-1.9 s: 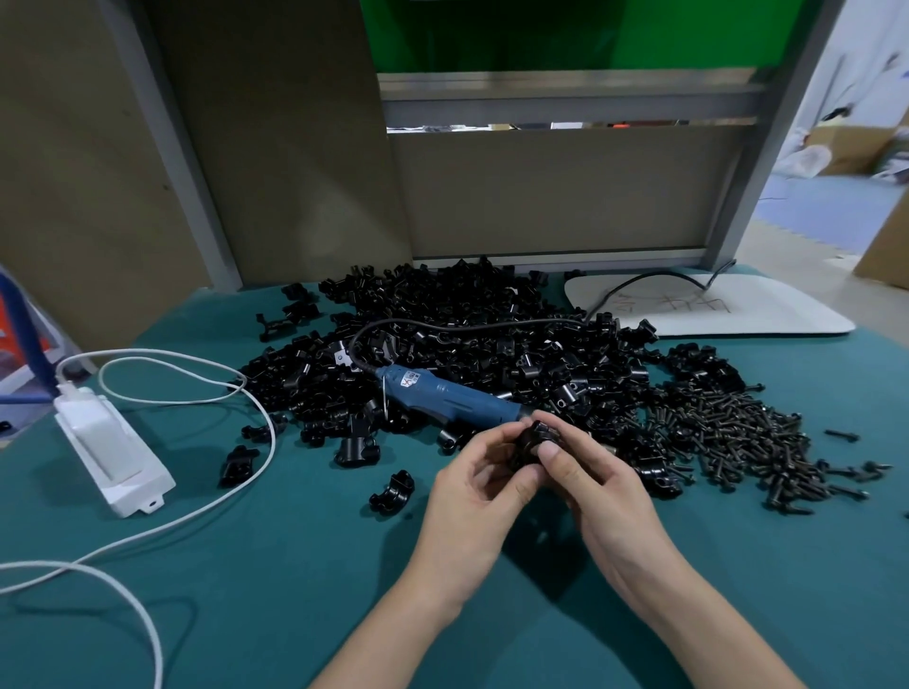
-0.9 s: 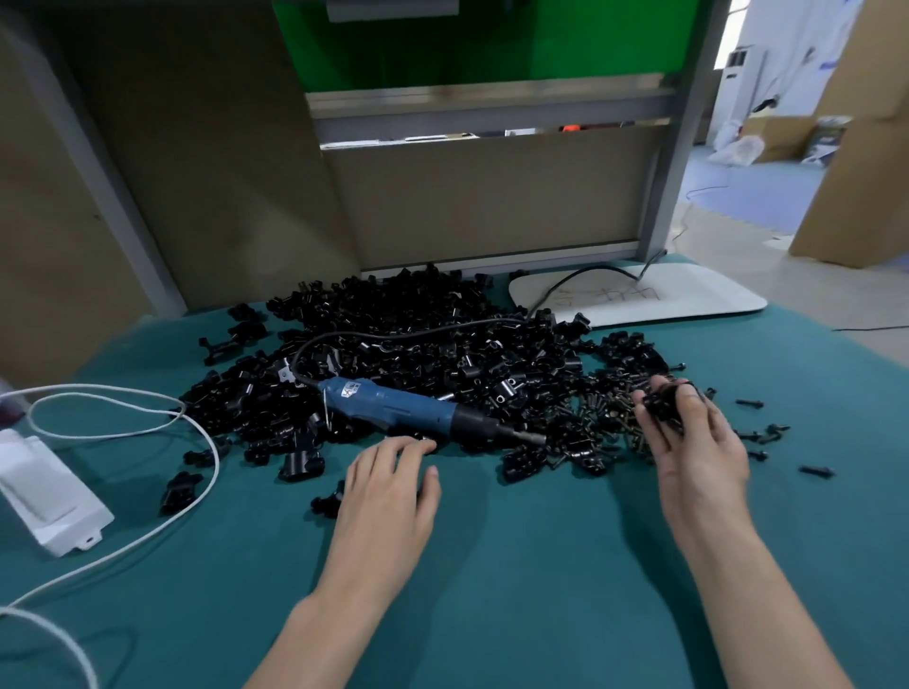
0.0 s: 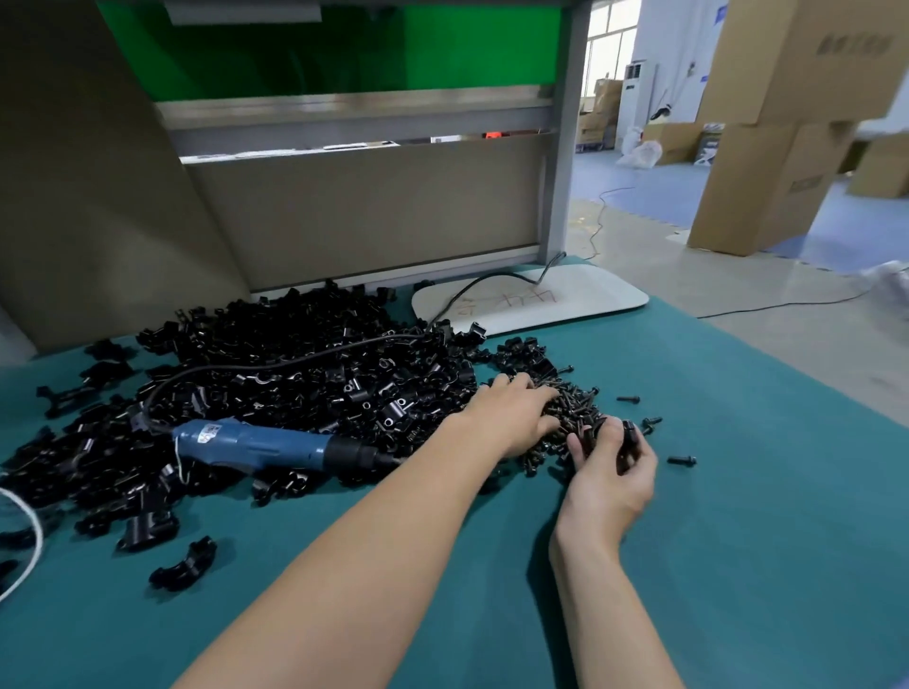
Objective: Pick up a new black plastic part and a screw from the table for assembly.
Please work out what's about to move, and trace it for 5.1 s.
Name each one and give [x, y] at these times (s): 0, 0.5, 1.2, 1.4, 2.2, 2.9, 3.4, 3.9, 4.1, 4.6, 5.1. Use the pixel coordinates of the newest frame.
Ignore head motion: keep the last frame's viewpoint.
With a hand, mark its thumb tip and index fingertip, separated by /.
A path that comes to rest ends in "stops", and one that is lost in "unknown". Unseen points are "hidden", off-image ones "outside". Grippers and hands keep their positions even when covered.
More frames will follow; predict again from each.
black plastic clamp: [611, 442] [605, 443] [423, 460] [365, 508] [419, 460] [356, 525] [350, 539] stops
dark metal screw: hidden hidden [336, 525] [327, 526] [270, 491] [322, 513] hidden hidden hidden hidden hidden
left hand: [554, 419]/[551, 388] [524, 397]/[521, 395] [336, 536]/[329, 539] [329, 530]/[326, 530] [254, 494]/[276, 478] [310, 515]/[317, 507] [314, 514]/[322, 538] [310, 515]/[326, 548] [321, 518]/[333, 535] [312, 513]/[334, 540] [320, 520]/[325, 531]
right hand: [622, 422]/[626, 425] [613, 420]/[618, 422] [426, 445]/[415, 435] [365, 493]/[350, 477] [422, 445]/[407, 435] [332, 529]/[320, 499] [322, 548]/[314, 515] [324, 546]/[320, 518] [327, 544]/[318, 519] stops

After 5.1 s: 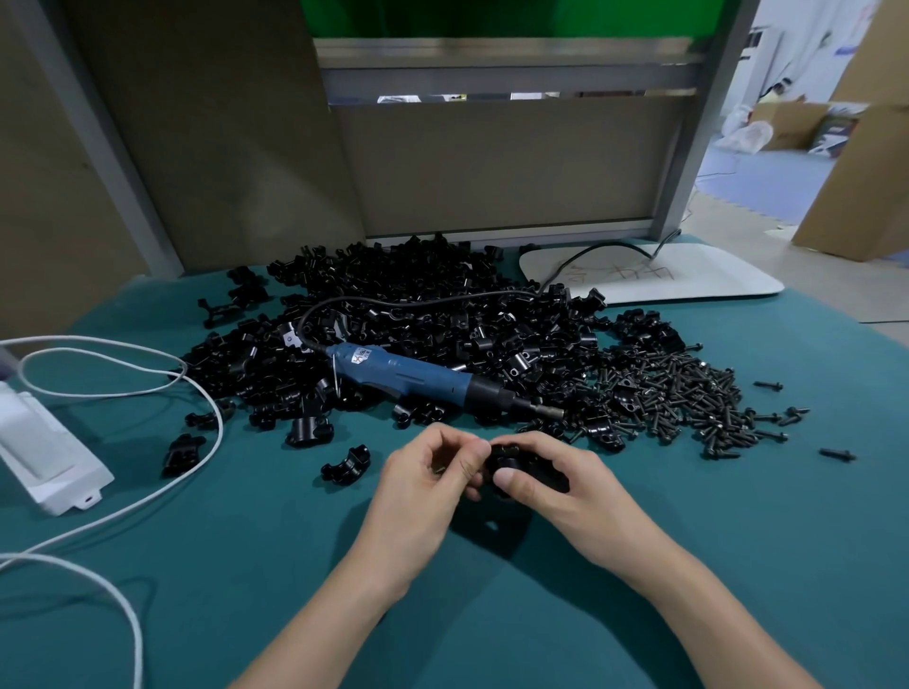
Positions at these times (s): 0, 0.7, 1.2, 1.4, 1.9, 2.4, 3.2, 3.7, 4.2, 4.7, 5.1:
black plastic clamp: [520, 467] [521, 462] [521, 465] [522, 464] [522, 468] [520, 466] [564, 418] [536, 441] [533, 449] stops
dark metal screw: hidden [490, 444] [494, 447] [494, 445] hidden hidden [561, 387] [524, 414] [520, 421] stops
dark metal screw: [497, 527] [497, 527] [497, 527] [497, 527] hidden hidden hidden [507, 440] [508, 458] [509, 466] [510, 473]
left hand: [484, 444]/[488, 454] [493, 449]/[485, 439] [485, 453]/[487, 453] [488, 455]/[486, 444] [488, 455]/[489, 471] [481, 442]/[490, 481] [507, 467]/[502, 432] [499, 442]/[505, 431] [510, 454]/[510, 452] [515, 451]/[505, 440] [514, 472]/[512, 467]
right hand: [493, 466]/[483, 447] [501, 461]/[488, 436] [501, 460]/[487, 441] [505, 462]/[490, 442] [497, 468]/[484, 451] [498, 471]/[484, 443] [577, 395]/[549, 390] [540, 415]/[504, 427] [531, 423]/[499, 433] stops

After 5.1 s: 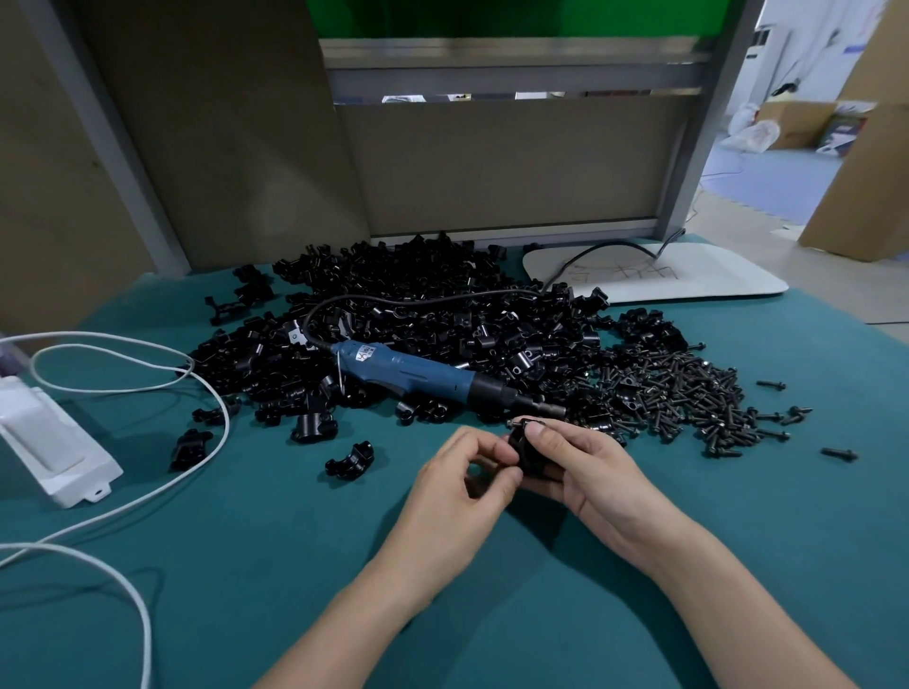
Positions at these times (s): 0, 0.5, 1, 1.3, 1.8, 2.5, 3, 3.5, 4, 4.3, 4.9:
dark metal screw: [511, 466] [511, 463] [515, 460] [514, 458] [514, 456] hidden hidden [518, 467] [515, 464] [513, 462] [476, 433]
left hand: [516, 468]/[514, 463] [513, 464]/[513, 458] [516, 463]/[519, 465] [518, 471]/[524, 463] [517, 459]/[512, 474] [525, 468]/[518, 450] [516, 476]/[518, 473] [520, 466]/[511, 475] [529, 484]/[521, 458] [509, 461]/[503, 464] [475, 432]/[471, 433]

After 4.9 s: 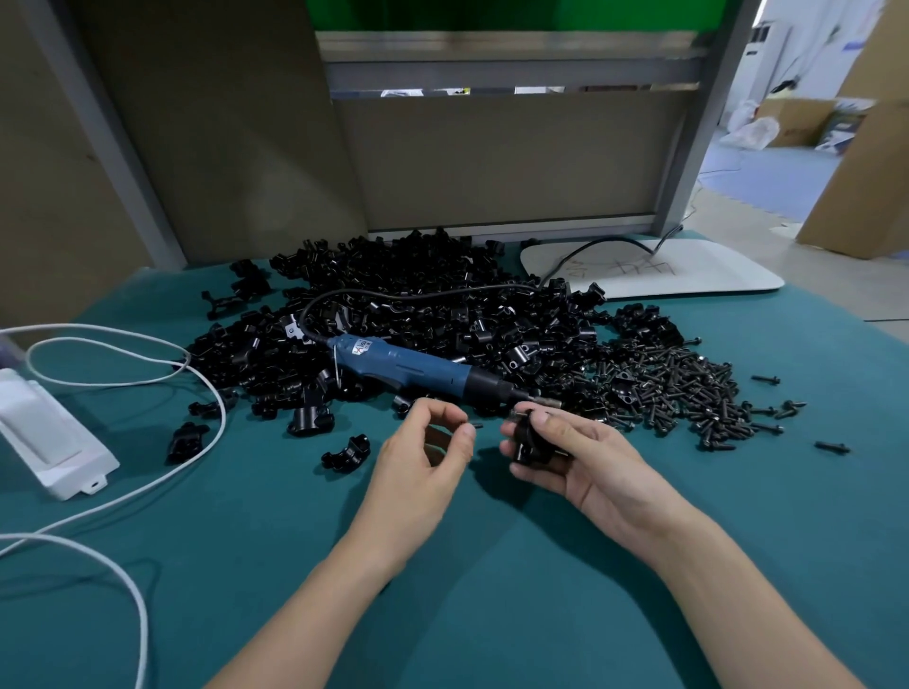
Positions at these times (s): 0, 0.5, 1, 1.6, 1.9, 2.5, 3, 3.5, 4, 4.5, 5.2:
black plastic clamp: [534, 440] [526, 449] [536, 420] hidden hidden hidden hidden hidden hidden hidden hidden
dark metal screw: [518, 413] [504, 429] hidden hidden hidden hidden hidden hidden hidden hidden hidden
dark metal screw: [472, 426] [455, 414] [440, 403] [430, 398] [423, 396] [429, 402] [385, 442] stops
black plastic clamp half: hidden hidden hidden hidden [470, 337] [551, 283] [774, 362] [750, 354] [737, 337] [549, 411] [537, 435]
black plastic clamp half: hidden hidden hidden hidden hidden hidden hidden hidden [625, 270] [539, 414] [473, 429]
left hand: [471, 425]/[467, 426] [478, 431]/[477, 408] [435, 405]/[440, 410] [417, 397]/[425, 407] [411, 396]/[418, 402] [422, 403]/[425, 408] [520, 393]/[524, 368] [607, 289]/[608, 280] [619, 269]/[631, 265] [566, 435]/[572, 372] [462, 433]/[465, 391]
right hand: [534, 415]/[509, 408] [514, 432]/[498, 409] [522, 409]/[510, 386] [460, 347]/[455, 313] [461, 346]/[456, 323] [555, 288]/[548, 271] [804, 328]/[768, 343] [761, 344]/[740, 320] [756, 329]/[717, 316] [556, 390]/[532, 375] [534, 408]/[499, 408]

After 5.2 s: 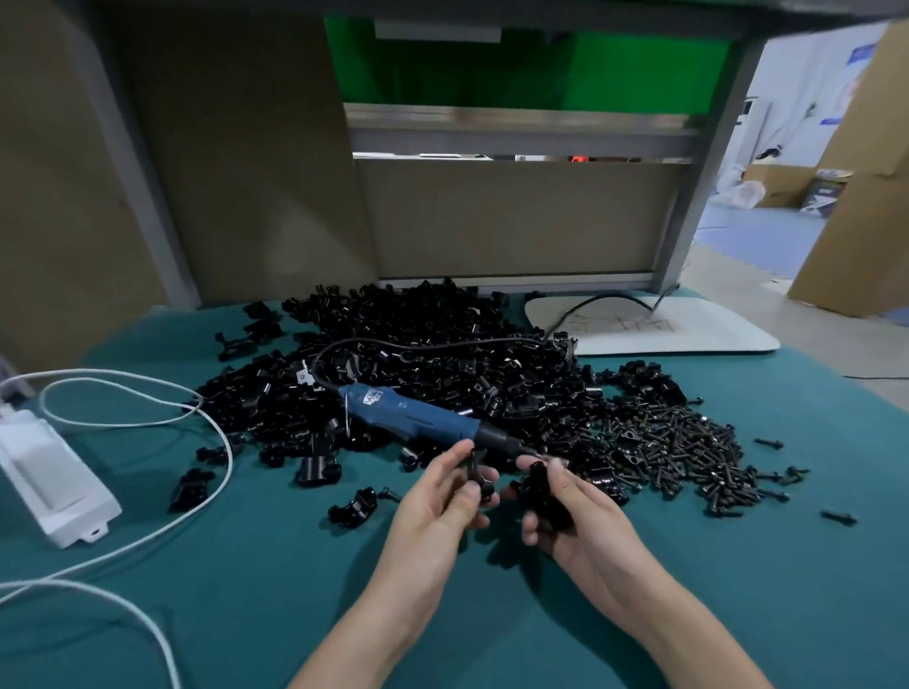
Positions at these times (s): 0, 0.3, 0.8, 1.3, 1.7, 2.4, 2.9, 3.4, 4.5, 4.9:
black plastic clamp half: [545, 496] [524, 491] [519, 492] [750, 458] [783, 471] [559, 483] [549, 496] [546, 505] [550, 505] [746, 464]
black plastic clamp half: [481, 487] [500, 489] [507, 492] [738, 438] [774, 449] [548, 480] [534, 492] [531, 501] [533, 501] [733, 448]
dark metal screw: [472, 463] [487, 459] [513, 451] [540, 442] [459, 495] stops
dark metal screw: hidden hidden hidden hidden hidden [516, 474] [515, 473] [517, 481] [523, 481] [719, 431]
left hand: [471, 490]/[475, 448] [479, 496]/[500, 465] [491, 494]/[508, 467] [555, 449]/[563, 428] [632, 473]/[651, 451] [505, 477]/[511, 464] [501, 475]/[504, 465] [515, 486]/[517, 479] [510, 490]/[513, 477] [645, 478]/[636, 451]
right hand: [543, 469]/[508, 466] [529, 480]/[502, 462] [523, 492]/[503, 461] [768, 439]/[742, 432] [803, 453]/[778, 440] [559, 470]/[546, 446] [535, 490]/[528, 461] [524, 504]/[518, 473] [529, 505]/[521, 475] [756, 440]/[737, 432]

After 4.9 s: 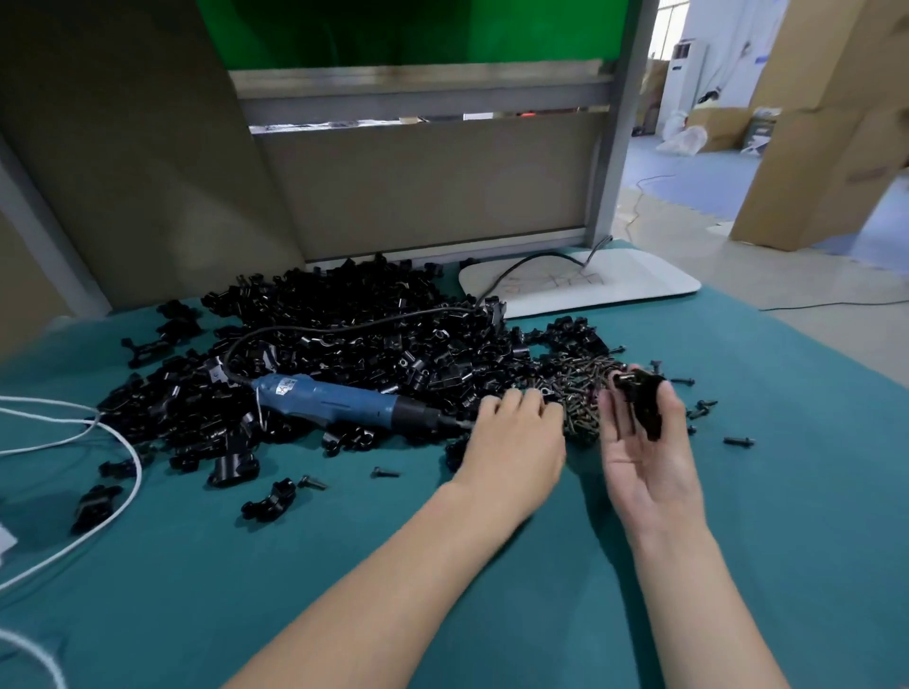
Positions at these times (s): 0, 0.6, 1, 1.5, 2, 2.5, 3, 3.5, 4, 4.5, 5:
black plastic clamp half: [646, 405] [550, 410] [475, 445] [473, 449] [466, 458] [468, 456] [467, 459] [464, 461] [466, 463] [464, 463] [540, 428]
black plastic clamp half: [635, 391] [536, 403] [464, 442] [461, 447] [456, 457] [457, 454] [458, 455] [453, 458] [455, 459] [453, 461] [522, 417]
dark metal screw: [622, 376] [525, 404] [455, 423] [458, 423] [452, 432] [454, 431] [452, 434] [449, 438] [450, 438] [448, 439] hidden
dark metal screw: hidden [489, 429] [471, 498] [422, 464] [437, 462] [439, 463] [443, 478] [437, 472] [434, 459] [436, 466] hidden
left hand: [558, 430]/[551, 406] [487, 435]/[486, 436] [468, 499]/[475, 480] [422, 461]/[421, 456] [437, 469]/[432, 465] [436, 468]/[434, 464] [450, 482]/[446, 469] [442, 476]/[439, 465] [437, 465]/[437, 466] [437, 468]/[442, 477] [349, 408]/[330, 424]
right hand: [654, 381]/[638, 375] [553, 396]/[532, 394] [478, 434]/[462, 423] [480, 440]/[464, 421] [469, 452]/[453, 431] [471, 445]/[450, 436] [467, 449]/[449, 438] [462, 452]/[447, 437] [459, 451]/[445, 439] [459, 453]/[444, 442] [531, 401]/[519, 401]

